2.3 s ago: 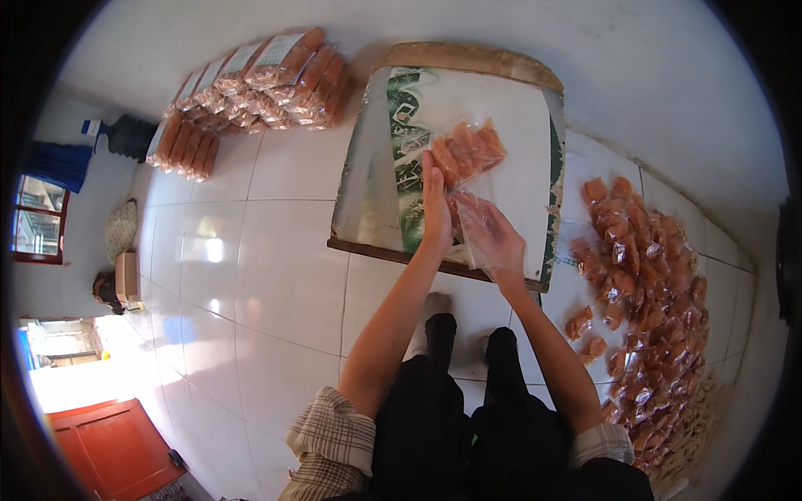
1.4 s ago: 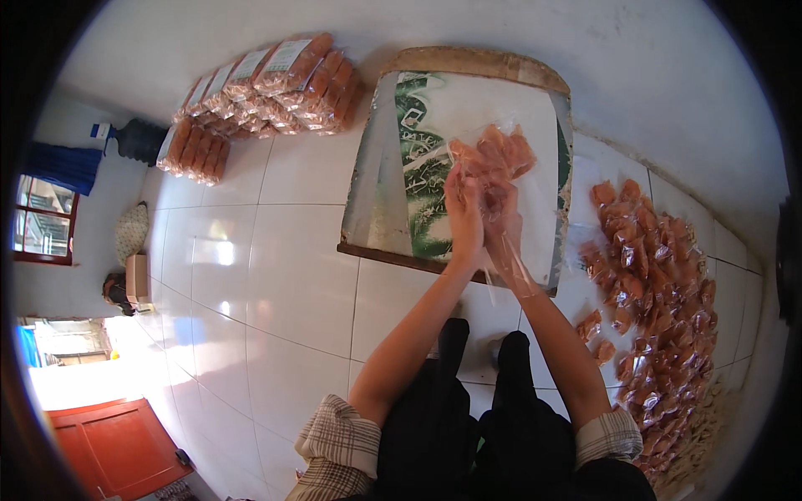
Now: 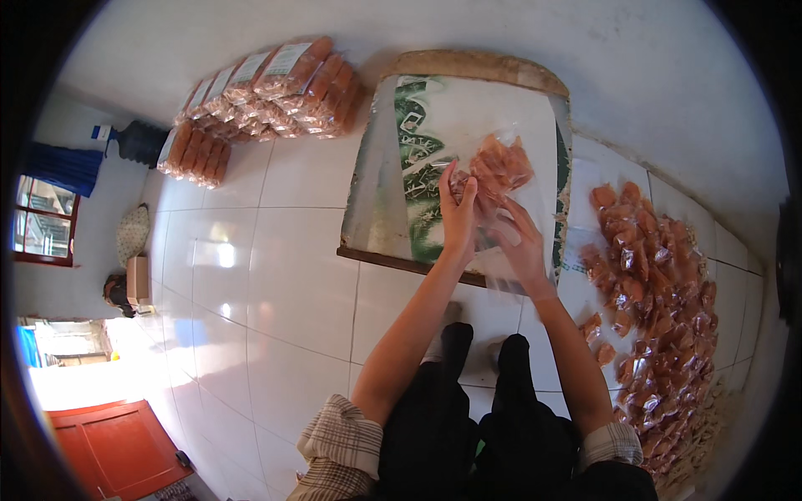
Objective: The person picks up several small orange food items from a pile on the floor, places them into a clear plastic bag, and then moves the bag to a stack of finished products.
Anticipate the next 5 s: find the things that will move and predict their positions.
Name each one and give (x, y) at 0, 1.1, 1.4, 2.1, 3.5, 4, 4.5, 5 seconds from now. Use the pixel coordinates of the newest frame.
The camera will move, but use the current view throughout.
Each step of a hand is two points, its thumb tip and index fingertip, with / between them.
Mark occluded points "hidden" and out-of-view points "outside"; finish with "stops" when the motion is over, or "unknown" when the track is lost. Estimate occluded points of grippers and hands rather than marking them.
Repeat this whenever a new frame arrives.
clear plastic bag of orange snack packets: (499, 190) (494, 188) (494, 190) (510, 204) (509, 217) (506, 214) (507, 208) (511, 233)
small orange snack packet: (590, 327) (590, 327) (590, 327) (590, 327) (588, 283) (545, 305) (545, 233) (544, 224)
left hand: (473, 178)/(457, 162) (461, 183)/(443, 170) (462, 210)/(457, 210) (559, 253)/(549, 237) (573, 262)/(566, 239) (478, 186)/(468, 166) (517, 159)/(493, 149) (530, 182)/(515, 180)
right hand: (496, 224)/(501, 202) (480, 217)/(475, 208) (477, 219)/(474, 202) (555, 322)/(555, 312) (593, 291)/(590, 274) (557, 313)/(549, 312) (551, 245)/(559, 237) (550, 232)/(559, 223)

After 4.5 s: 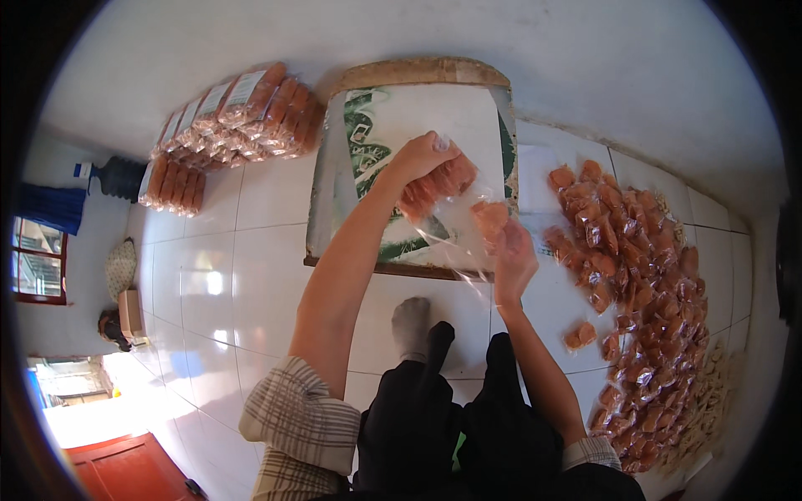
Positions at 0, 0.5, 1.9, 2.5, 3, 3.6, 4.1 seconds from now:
clear plastic bag of orange snack packets: (446, 200) (451, 222) (454, 236) stops
small orange snack packet: (490, 219) (488, 211) (484, 210) (480, 212) (470, 208) (461, 207) hidden
left hand: (458, 153)/(437, 148) (471, 173)/(457, 174) (476, 192)/(473, 186) (491, 196)/(487, 196) (438, 177)/(424, 189) (448, 174)/(444, 170) (475, 197)/(470, 197)
right hand: (500, 230)/(509, 222) (497, 217)/(507, 208) (492, 221)/(497, 211) (480, 219)/(484, 206) (485, 220)/(486, 205) (481, 227)/(476, 208) (485, 225)/(485, 216)

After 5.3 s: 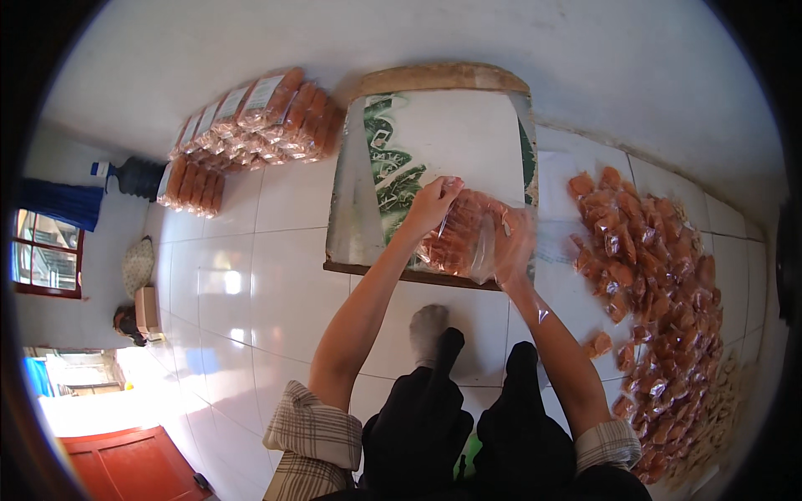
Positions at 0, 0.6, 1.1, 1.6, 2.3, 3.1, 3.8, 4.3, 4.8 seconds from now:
clear plastic bag of orange snack packets: (467, 237) (468, 245) (463, 241) (462, 247) (460, 248) (467, 248) (473, 250) (478, 252) (466, 243)
left hand: (457, 183)/(453, 184) (450, 186)/(443, 200) (459, 188)/(445, 201) (469, 198)/(456, 192) (468, 209)/(460, 196) (473, 204)/(460, 193) (496, 200)/(491, 198) (509, 202)/(503, 199) (453, 186)/(455, 185)
right hand: (492, 219)/(494, 205) (500, 240)/(501, 228) (482, 246)/(482, 218) (486, 250)/(477, 228) (490, 236)/(489, 221) (515, 240)/(513, 219) (512, 223)/(506, 210) (499, 225)/(492, 212) (501, 219)/(489, 209)

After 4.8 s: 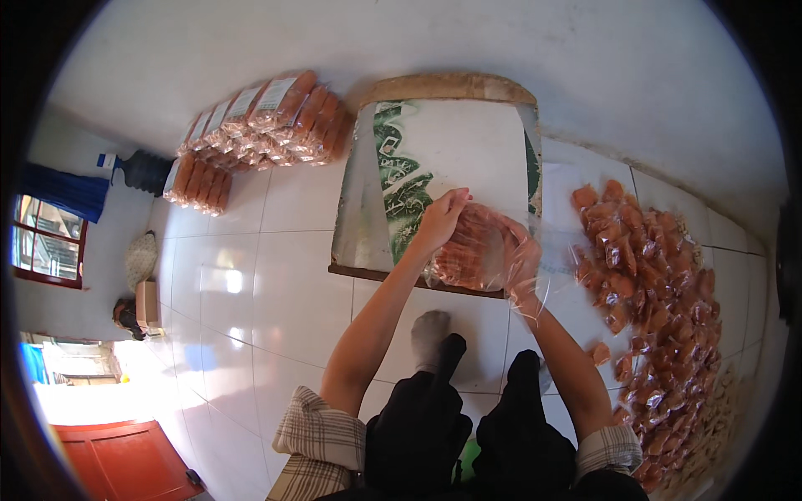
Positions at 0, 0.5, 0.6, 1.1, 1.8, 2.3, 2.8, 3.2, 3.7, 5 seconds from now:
clear plastic bag of orange snack packets: (476, 250) (473, 254) (476, 254) (473, 252) (481, 225) (479, 220) (482, 215) (487, 215) (497, 218) (489, 240)
left hand: (466, 193)/(468, 193) (488, 210)/(484, 206) (491, 210)/(486, 206) (451, 192)/(447, 192) (466, 165)/(452, 154) (444, 219)/(431, 206) (460, 210)/(440, 204) (466, 207)/(425, 192) (514, 168)/(497, 167) (506, 213)/(494, 172)
right hand: (511, 228)/(501, 218) (509, 230)/(508, 222) (509, 230)/(510, 223) (504, 244)/(504, 226) (505, 255)/(519, 227) (465, 248)/(470, 230) (458, 234)/(467, 219) (483, 240)/(490, 225) (513, 219)/(525, 199) (516, 228)/(516, 213)

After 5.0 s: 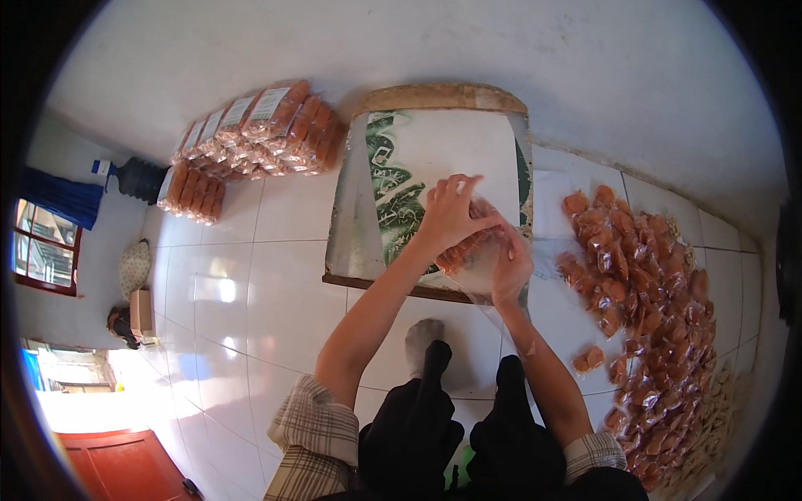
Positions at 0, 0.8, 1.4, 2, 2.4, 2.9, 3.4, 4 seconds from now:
left hand: (496, 221)/(482, 181) (496, 233)/(496, 224) (495, 220)/(493, 217) (477, 205)/(473, 191) (467, 205)/(451, 179) (472, 215)/(458, 181) (464, 224)/(453, 193) (469, 215)/(459, 185)
right hand: (505, 236)/(506, 221) (498, 232)/(499, 219) (487, 229)/(483, 219) (495, 235)/(492, 216) (501, 249)/(503, 231) (496, 237)/(494, 232) (488, 251)/(490, 235) (492, 244)/(498, 226)

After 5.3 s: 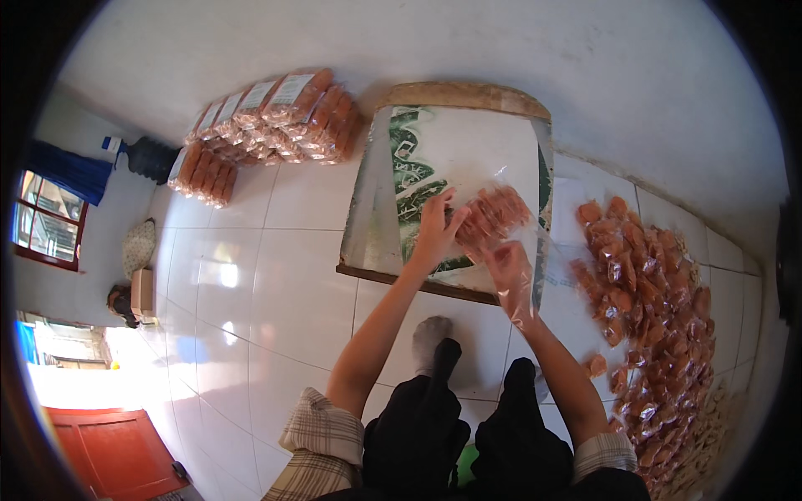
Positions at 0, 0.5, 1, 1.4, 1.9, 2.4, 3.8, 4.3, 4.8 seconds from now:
clear plastic bag of orange snack packets: (496, 232) (500, 234) (506, 218) (506, 214) (496, 221) (483, 212) stops
handful of orange snack packets: hidden hidden hidden hidden (619, 300) (608, 306) (618, 289) (526, 276) (535, 290)
left hand: (465, 211)/(450, 191) (460, 233)/(443, 227) (481, 239)/(477, 246) (482, 241)/(478, 247) (511, 255)/(499, 250) (596, 316)/(599, 294) (568, 324)/(556, 220) (476, 266)/(538, 214) (460, 269)/(508, 196)
right hand: (488, 258)/(496, 246) (480, 270)/(484, 253) (483, 237)/(486, 224) (481, 228)/(482, 229) (555, 332)/(552, 318) (611, 316)/(622, 296) (629, 332)/(654, 264) (525, 320)/(570, 250) (525, 338)/(576, 274)

